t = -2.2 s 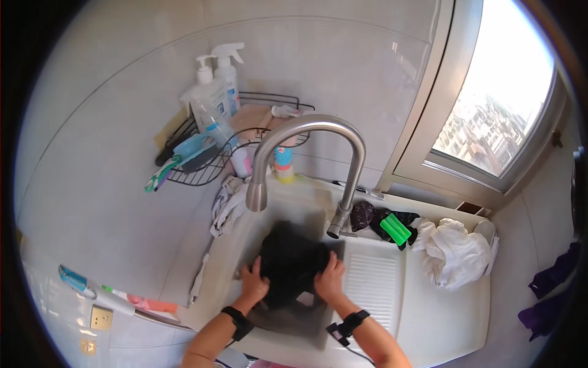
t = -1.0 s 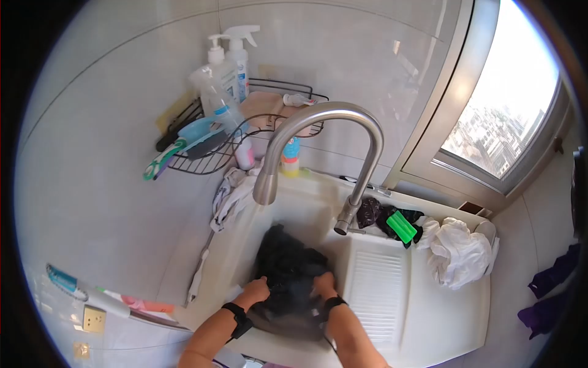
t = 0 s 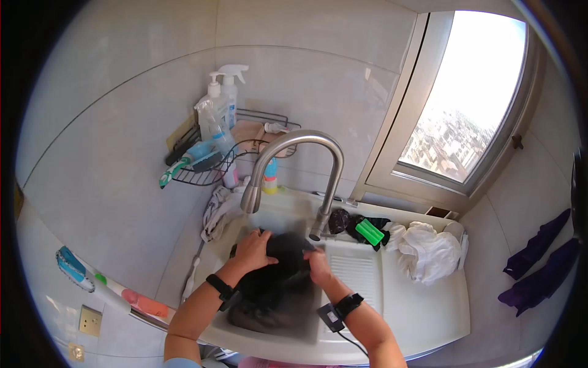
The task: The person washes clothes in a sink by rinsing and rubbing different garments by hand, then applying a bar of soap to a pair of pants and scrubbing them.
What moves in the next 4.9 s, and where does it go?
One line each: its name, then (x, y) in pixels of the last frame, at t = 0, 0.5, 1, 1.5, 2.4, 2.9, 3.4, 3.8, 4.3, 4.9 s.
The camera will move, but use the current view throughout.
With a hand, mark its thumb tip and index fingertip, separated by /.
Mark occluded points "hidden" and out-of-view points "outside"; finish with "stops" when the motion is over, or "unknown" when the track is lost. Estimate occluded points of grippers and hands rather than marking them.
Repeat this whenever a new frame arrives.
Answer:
black pants: (278, 274) (283, 273) (285, 275) (280, 273) (279, 288) (272, 286) (279, 283) (273, 289) (283, 282) (274, 285)
left hand: (273, 261)/(270, 236) (299, 252)/(297, 249) (281, 273)/(280, 263) (294, 252)/(295, 243) (262, 264)/(267, 267) (262, 260)/(269, 264) (277, 288)/(274, 277) (250, 265)/(245, 268) (273, 252)/(276, 252) (306, 281)/(297, 282)
right hand: (303, 256)/(298, 249) (302, 267)/(308, 247) (299, 252)/(295, 247) (284, 274)/(288, 264) (299, 274)/(305, 254) (285, 298)/(280, 295) (285, 304)/(285, 301) (300, 271)/(307, 277) (285, 312)/(287, 309) (291, 290)/(290, 289)

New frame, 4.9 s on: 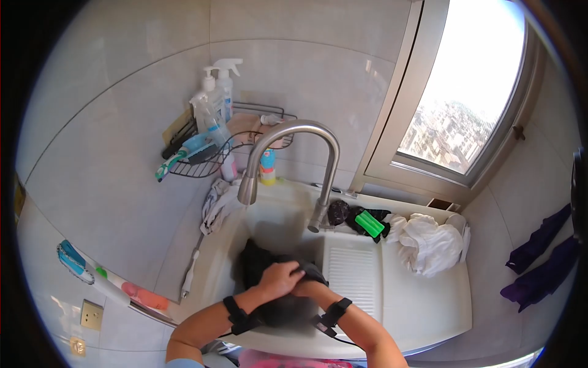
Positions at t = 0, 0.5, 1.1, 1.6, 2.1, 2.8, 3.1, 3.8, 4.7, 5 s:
black pants: (271, 276) (298, 279) (286, 279) (287, 289) (273, 274) (267, 276) (287, 290) (283, 293) (286, 289) (286, 287)
left hand: (302, 272)/(293, 273) (272, 286)/(276, 267) (298, 238)/(299, 241) (304, 261)/(294, 253) (322, 292)/(307, 292) (297, 310)/(293, 304) (283, 288)/(282, 275) (304, 262)/(301, 250) (305, 300)/(304, 286) (273, 276)/(273, 264)
right hand: (288, 282)/(288, 281) (317, 258)/(320, 258) (299, 273)/(303, 271) (304, 284)/(305, 279) (308, 302)/(307, 301) (296, 312)/(296, 309) (306, 288)/(301, 281) (314, 264)/(310, 248) (308, 286)/(312, 279) (329, 280)/(325, 276)

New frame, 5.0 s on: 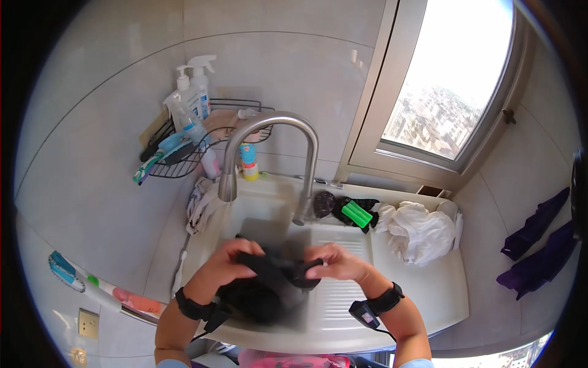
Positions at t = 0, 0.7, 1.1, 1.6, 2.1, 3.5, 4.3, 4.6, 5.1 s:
black pants: (265, 285) (258, 264) (264, 260) (262, 260) (258, 256) (263, 272) (263, 273) (258, 269) (263, 287)
left hand: (249, 274)/(249, 262) (278, 297)/(275, 291) (265, 302)/(277, 289) (252, 224)/(252, 210) (218, 249)/(209, 228) (251, 255)/(249, 248) (253, 249)/(248, 246) (237, 251)/(231, 252) (256, 235)/(256, 247)
right hand: (309, 276)/(306, 272) (309, 278)/(306, 273) (299, 287)/(297, 283) (274, 287)/(272, 293) (295, 236)/(290, 222) (281, 238)/(282, 231) (283, 264)/(284, 264) (295, 257)/(295, 251) (277, 299)/(277, 295)

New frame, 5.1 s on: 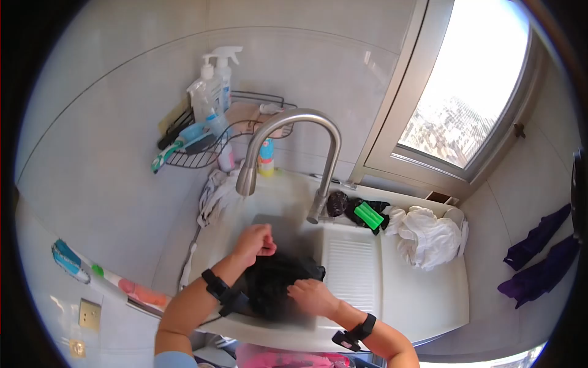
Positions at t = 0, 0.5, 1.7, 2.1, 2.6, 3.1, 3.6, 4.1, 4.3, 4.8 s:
black pants: (278, 283) (279, 269) (278, 278) (302, 259) (304, 278) (291, 279) (291, 282) (292, 278) (285, 280) (284, 268)
left hand: (274, 231)/(273, 244) (272, 264)/(274, 260) (262, 261)/(263, 261) (244, 271)/(241, 268) (307, 259)/(315, 260) (296, 244)/(299, 248) (306, 269)/(299, 264) (296, 240)/(303, 249) (284, 231)/(287, 240) (276, 241)/(278, 248)
right hand: (292, 296)/(292, 292) (280, 301)/(285, 298) (294, 277)/(293, 279) (368, 218)/(363, 220) (332, 253)/(331, 253) (327, 303)/(323, 299) (333, 280)/(331, 275) (319, 290)/(320, 281) (312, 322)/(309, 317) (300, 272)/(304, 266)

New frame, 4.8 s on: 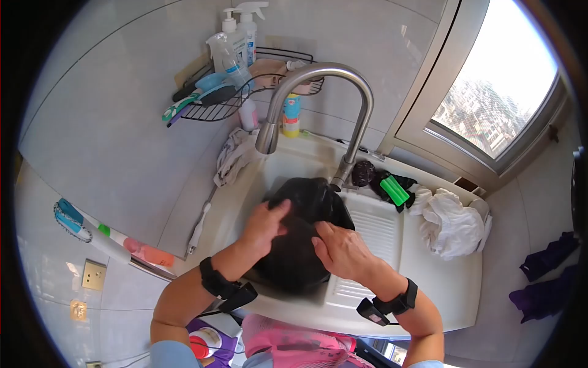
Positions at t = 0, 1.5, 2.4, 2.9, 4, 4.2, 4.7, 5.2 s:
black pants: (299, 235) (294, 236) (311, 234) (301, 231) (303, 230) (310, 222) (293, 184) (287, 225)
left hand: (293, 204)/(295, 213) (331, 205)/(336, 210) (325, 225)/(323, 216) (322, 223)/(320, 214) (324, 266)/(318, 255) (305, 165)/(297, 168) (380, 58)/(361, 57) (342, 238)/(348, 233)
right hand: (316, 242)/(321, 235) (324, 233)/(335, 215) (342, 234)/(339, 231) (327, 246)/(328, 240) (345, 213)/(327, 217) (346, 212)/(329, 212) (297, 273)/(306, 268) (350, 222)/(358, 208)

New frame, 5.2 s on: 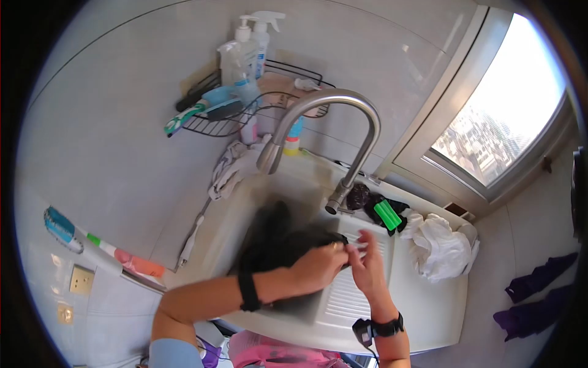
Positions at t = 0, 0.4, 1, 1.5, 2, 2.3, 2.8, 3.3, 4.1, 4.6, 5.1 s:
black pants: (287, 250) (289, 252) (287, 250) (280, 253) (333, 273) (303, 253) (278, 238) (282, 262) (282, 267) (284, 265) (298, 236)
left hand: (341, 266)/(347, 261) (316, 278)/(314, 273) (313, 266)/(318, 262) (293, 268)/(290, 267) (271, 261)/(269, 247) (299, 206)/(298, 200) (321, 285)/(325, 284) (311, 239)/(306, 238) (254, 274)/(261, 264) (274, 251)/(285, 248) (241, 215)/(244, 196)
right hand: (349, 251)/(357, 237) (337, 265)/(334, 256) (330, 259)/(335, 246) (313, 267)/(314, 262) (484, 259)/(484, 252) (374, 279)/(373, 277) (315, 269)/(317, 256) (320, 314)/(319, 307) (287, 332)/(276, 319) (308, 295)/(296, 289) (358, 217)/(358, 212)

